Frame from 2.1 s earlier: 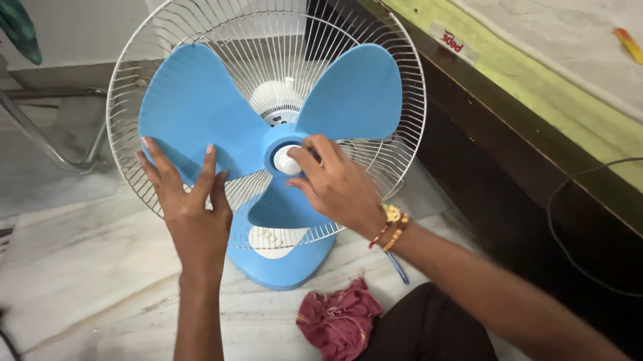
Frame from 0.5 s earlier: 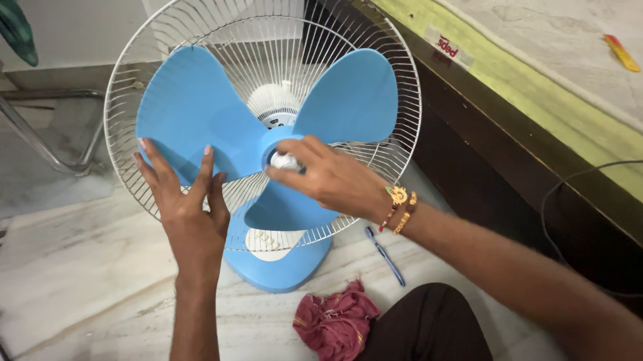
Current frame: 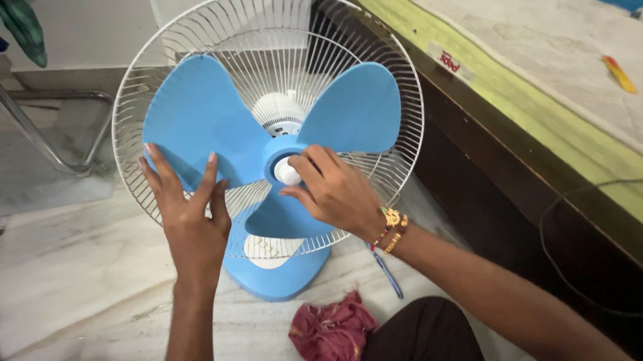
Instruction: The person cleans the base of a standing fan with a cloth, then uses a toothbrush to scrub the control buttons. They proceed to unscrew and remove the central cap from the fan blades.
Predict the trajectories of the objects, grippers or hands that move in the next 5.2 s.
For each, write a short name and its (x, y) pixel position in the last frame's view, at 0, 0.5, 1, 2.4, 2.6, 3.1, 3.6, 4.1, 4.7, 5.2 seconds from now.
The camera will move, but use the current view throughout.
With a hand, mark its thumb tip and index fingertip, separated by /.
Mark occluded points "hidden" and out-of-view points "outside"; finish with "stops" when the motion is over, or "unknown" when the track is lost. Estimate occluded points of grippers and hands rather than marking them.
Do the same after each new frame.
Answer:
left hand: (226, 185)/(220, 159) (225, 185)/(218, 158) (222, 179)/(188, 140) stops
right hand: (285, 193)/(292, 163) (288, 193)/(287, 171) (299, 187)/(281, 180) (287, 189)/(282, 173) (280, 191)/(302, 173) (290, 192)/(294, 177) (303, 192)/(281, 186) (283, 199)/(289, 172) (283, 191)/(292, 168) (293, 189)/(288, 171)

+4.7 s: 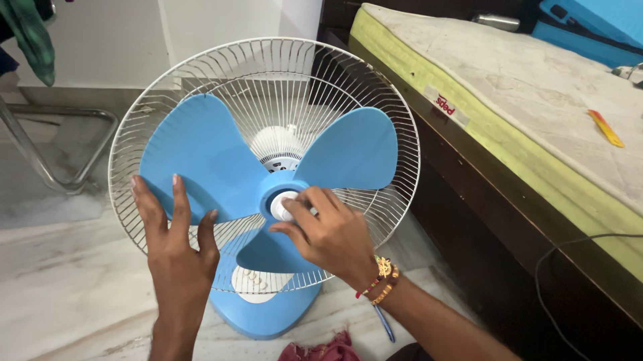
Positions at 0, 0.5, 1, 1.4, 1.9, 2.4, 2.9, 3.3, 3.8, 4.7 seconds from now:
white round fan cap: (284, 206) (283, 207) (283, 207) (283, 214) (289, 231) (273, 249) (264, 251) (213, 304) (196, 291) (77, 290)
left hand: (214, 213)/(181, 176) (213, 214)/(180, 175) (211, 215)/(179, 177) (213, 216)/(180, 178) (213, 216)/(180, 178) (214, 215)/(168, 177) (285, 279)/(271, 226) (233, 313)/(211, 273) (214, 294)/(195, 265) (103, 293)/(69, 274)
right hand: (274, 226)/(285, 203) (285, 224)/(280, 206) (295, 225)/(275, 212) (275, 231)/(297, 216) (281, 245)/(296, 212) (274, 268)/(290, 243) (278, 265)/(280, 240) (264, 287)/(269, 263) (252, 325)/(259, 294) outside

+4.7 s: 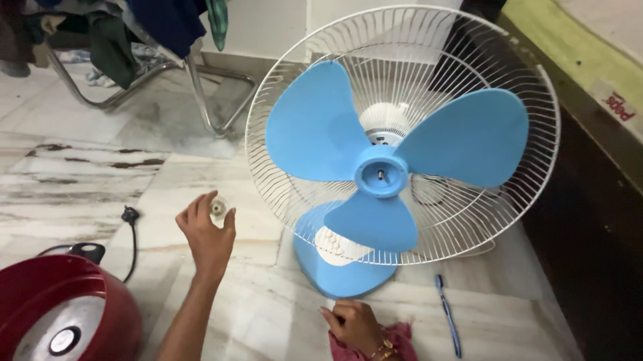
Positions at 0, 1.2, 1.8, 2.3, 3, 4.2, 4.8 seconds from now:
white round fan cap: (218, 209) (230, 250) (235, 253) (237, 253) hidden (241, 256) (241, 256)
left hand: (233, 216)/(216, 195) (241, 261)/(228, 239) (245, 266)/(225, 232) (246, 264)/(225, 231) (249, 265)/(228, 225) (350, 234)/(307, 178) (332, 208)/(291, 173)
right hand: (321, 313)/(338, 324) (324, 314)/(338, 327) (326, 312)/(339, 324) (330, 307)/(343, 320) (343, 297)/(352, 313) (366, 266)/(387, 248) (380, 193)/(411, 173)

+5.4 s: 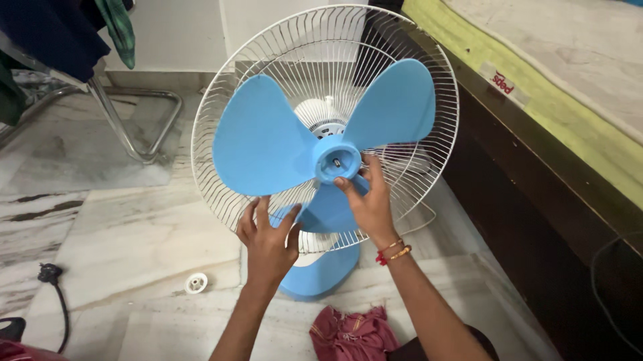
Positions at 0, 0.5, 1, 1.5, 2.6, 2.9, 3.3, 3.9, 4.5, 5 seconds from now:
red cloth: (352, 335) (352, 335) (352, 335) (352, 335) (329, 312) (353, 274) (334, 220) (287, 217) (287, 223) (291, 224)
left hand: (295, 227)/(298, 208) (308, 228)/(308, 203) (322, 241)/(318, 209) (247, 211)/(242, 189) (243, 215)/(232, 202) (248, 215)/(231, 199) (256, 214)/(232, 199) (256, 219)/(221, 195) (253, 217)/(227, 195) (252, 215)/(227, 193)
right hand: (335, 178)/(352, 155) (336, 187)/(356, 156) (414, 205)/(421, 193) (395, 257)/(394, 248) (359, 301)/(359, 280) (385, 264)/(386, 256) (362, 227)/(375, 210) (271, 233)/(267, 202) (279, 239)/(272, 222) (288, 242)/(281, 226)

